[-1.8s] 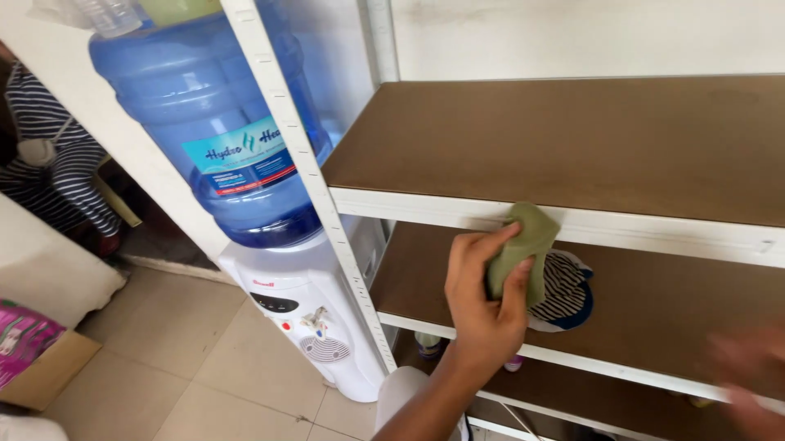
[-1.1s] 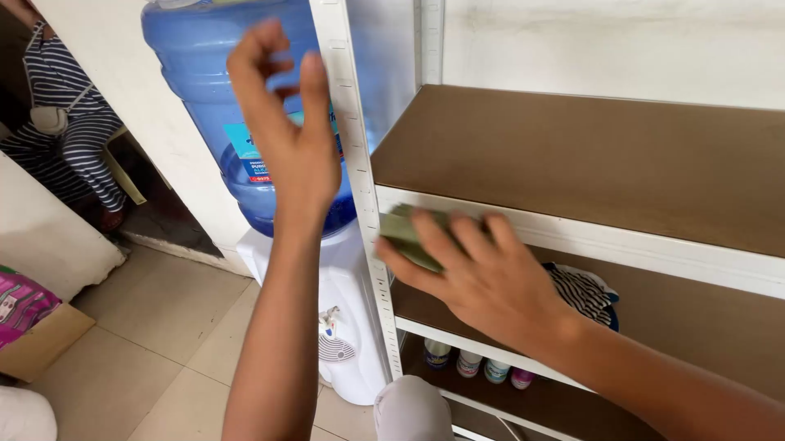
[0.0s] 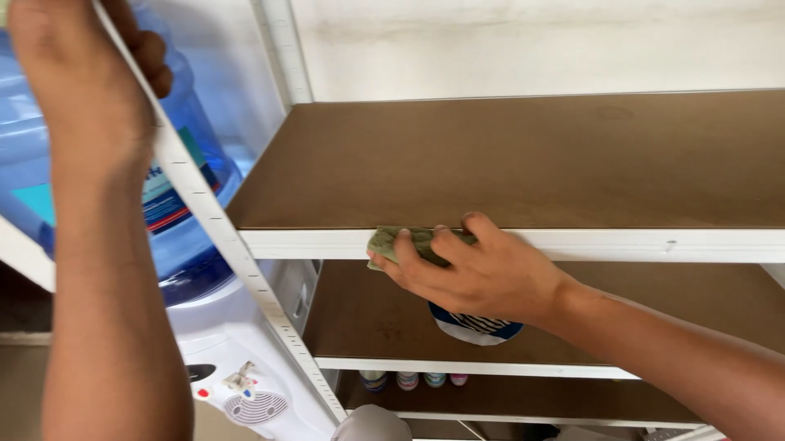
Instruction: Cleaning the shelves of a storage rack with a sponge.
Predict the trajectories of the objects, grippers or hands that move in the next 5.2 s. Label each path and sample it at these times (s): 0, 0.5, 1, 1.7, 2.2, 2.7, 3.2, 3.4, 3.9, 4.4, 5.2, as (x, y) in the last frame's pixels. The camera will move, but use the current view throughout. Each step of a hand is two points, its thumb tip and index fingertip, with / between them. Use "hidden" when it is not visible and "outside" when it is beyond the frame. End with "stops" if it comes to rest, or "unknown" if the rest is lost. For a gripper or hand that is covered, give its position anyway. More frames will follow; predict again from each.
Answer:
green sponge: (411, 245) (545, 236) (360, 77) (303, 96) (304, 109) (293, 96) (289, 120) (279, 133) (254, 178) (297, 181) (272, 204)
left hand: outside/(124, 28) outside/(113, 27) outside outside outside outside outside outside outside outside outside
right hand: (434, 237)/(374, 246) (579, 227)/(507, 228) (376, 103)/(353, 42) (329, 110)/(298, 75) (320, 123)/(303, 100) (308, 114)/(289, 79) (300, 131)/(286, 109) (289, 143)/(277, 124) (256, 187)/(236, 178) (261, 174)/(258, 158) (233, 198)/(264, 195)

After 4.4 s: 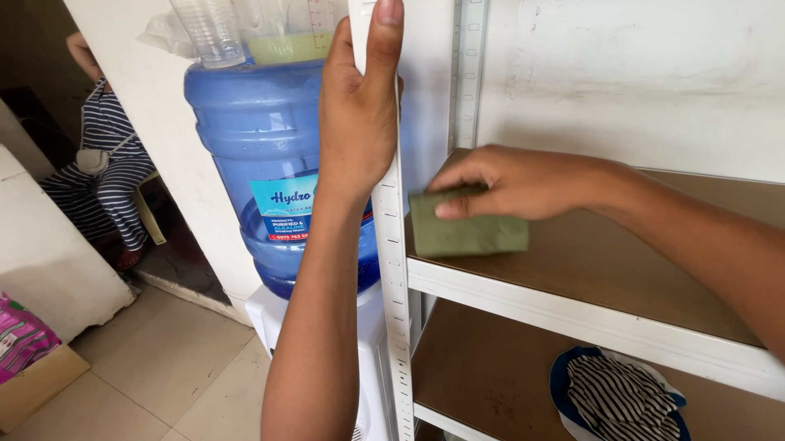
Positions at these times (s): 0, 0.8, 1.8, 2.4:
green sponge: (469, 225) (443, 241) (479, 151) (469, 182)
left hand: (388, 23)/(411, 32) (383, 23)/(405, 48) (368, 57)/(383, 20) (372, 59)/(388, 28)
right hand: (444, 214)/(435, 196) (416, 229)/(435, 230) (478, 153)/(479, 134) (470, 181)/(471, 174)

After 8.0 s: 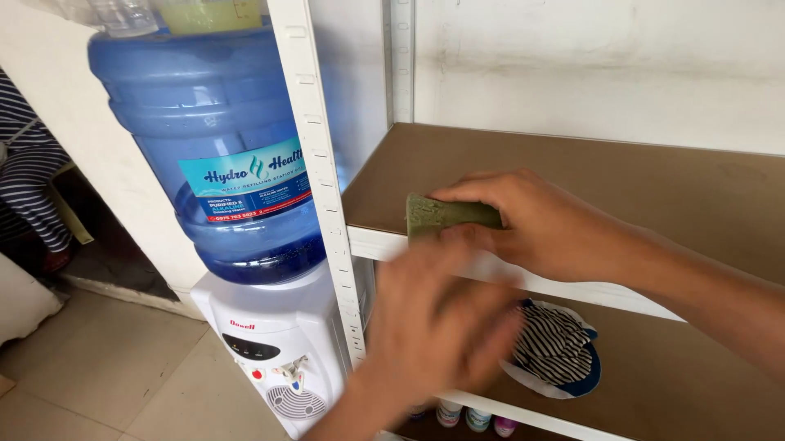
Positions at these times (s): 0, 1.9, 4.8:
green sponge: (448, 217) (449, 145) hidden
left hand: (524, 319)/(519, 285) (446, 176)/(438, 108) unknown

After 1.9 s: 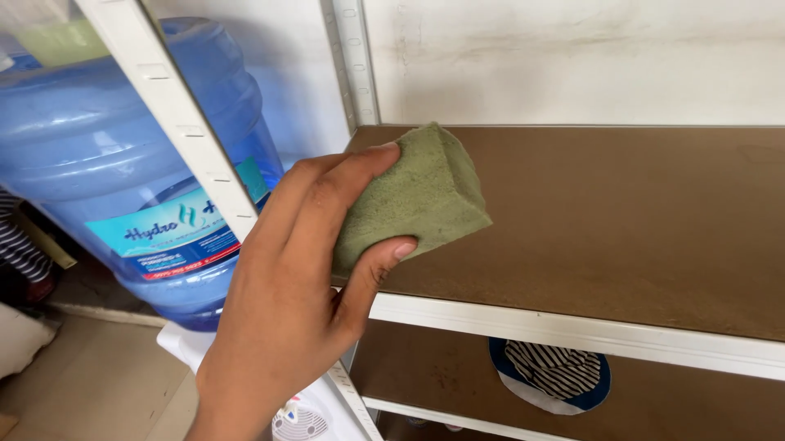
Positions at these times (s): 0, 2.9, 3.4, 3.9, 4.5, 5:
green sponge: (411, 198) hidden hidden outside (416, 92) (427, 124)

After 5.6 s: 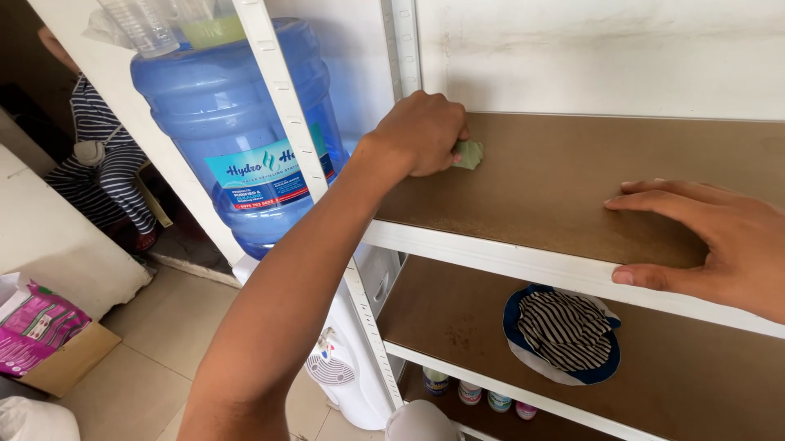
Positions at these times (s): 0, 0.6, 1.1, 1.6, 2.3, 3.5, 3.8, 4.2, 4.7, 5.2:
green sponge: (464, 153) (458, 220) (419, 158) (423, 201) (407, 178) (490, 203) (491, 208) (423, 96) (429, 104) (449, 101)
left hand: (448, 155)/(454, 147) (427, 218)/(442, 214) (403, 156)/(410, 130) (420, 193)/(413, 194) (373, 174)/(382, 169) (454, 213)/(484, 184) (469, 202)/(474, 204) (399, 92)/(411, 77) (403, 108)/(409, 101) (426, 112)/(433, 102)

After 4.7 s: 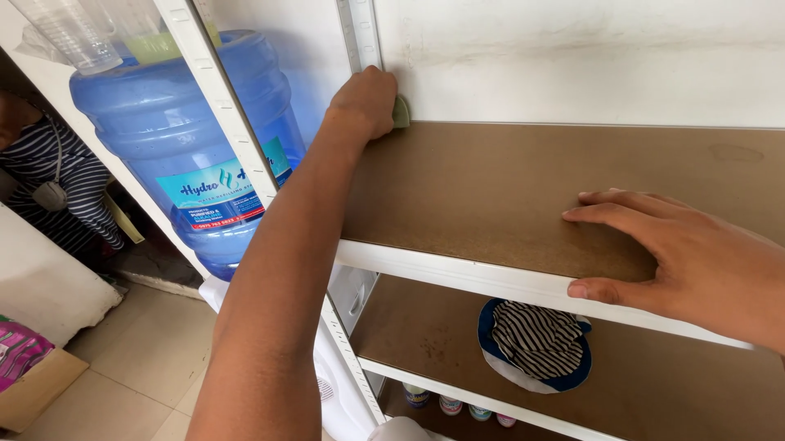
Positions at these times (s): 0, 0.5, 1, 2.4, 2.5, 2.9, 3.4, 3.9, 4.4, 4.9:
green sponge: (399, 111) (418, 108) (464, 140) (462, 213) (468, 226) (473, 212) (430, 97) (458, 137) (484, 139) (504, 201)
left hand: (373, 116)/(379, 109) (396, 120)/(402, 110) (439, 144)/(463, 137) (457, 219)/(460, 191) (455, 229)/(461, 213) (463, 205)/(473, 174) (407, 109)/(418, 82) (476, 135)/(454, 132) (474, 148)/(487, 133) (498, 208)/(497, 199)

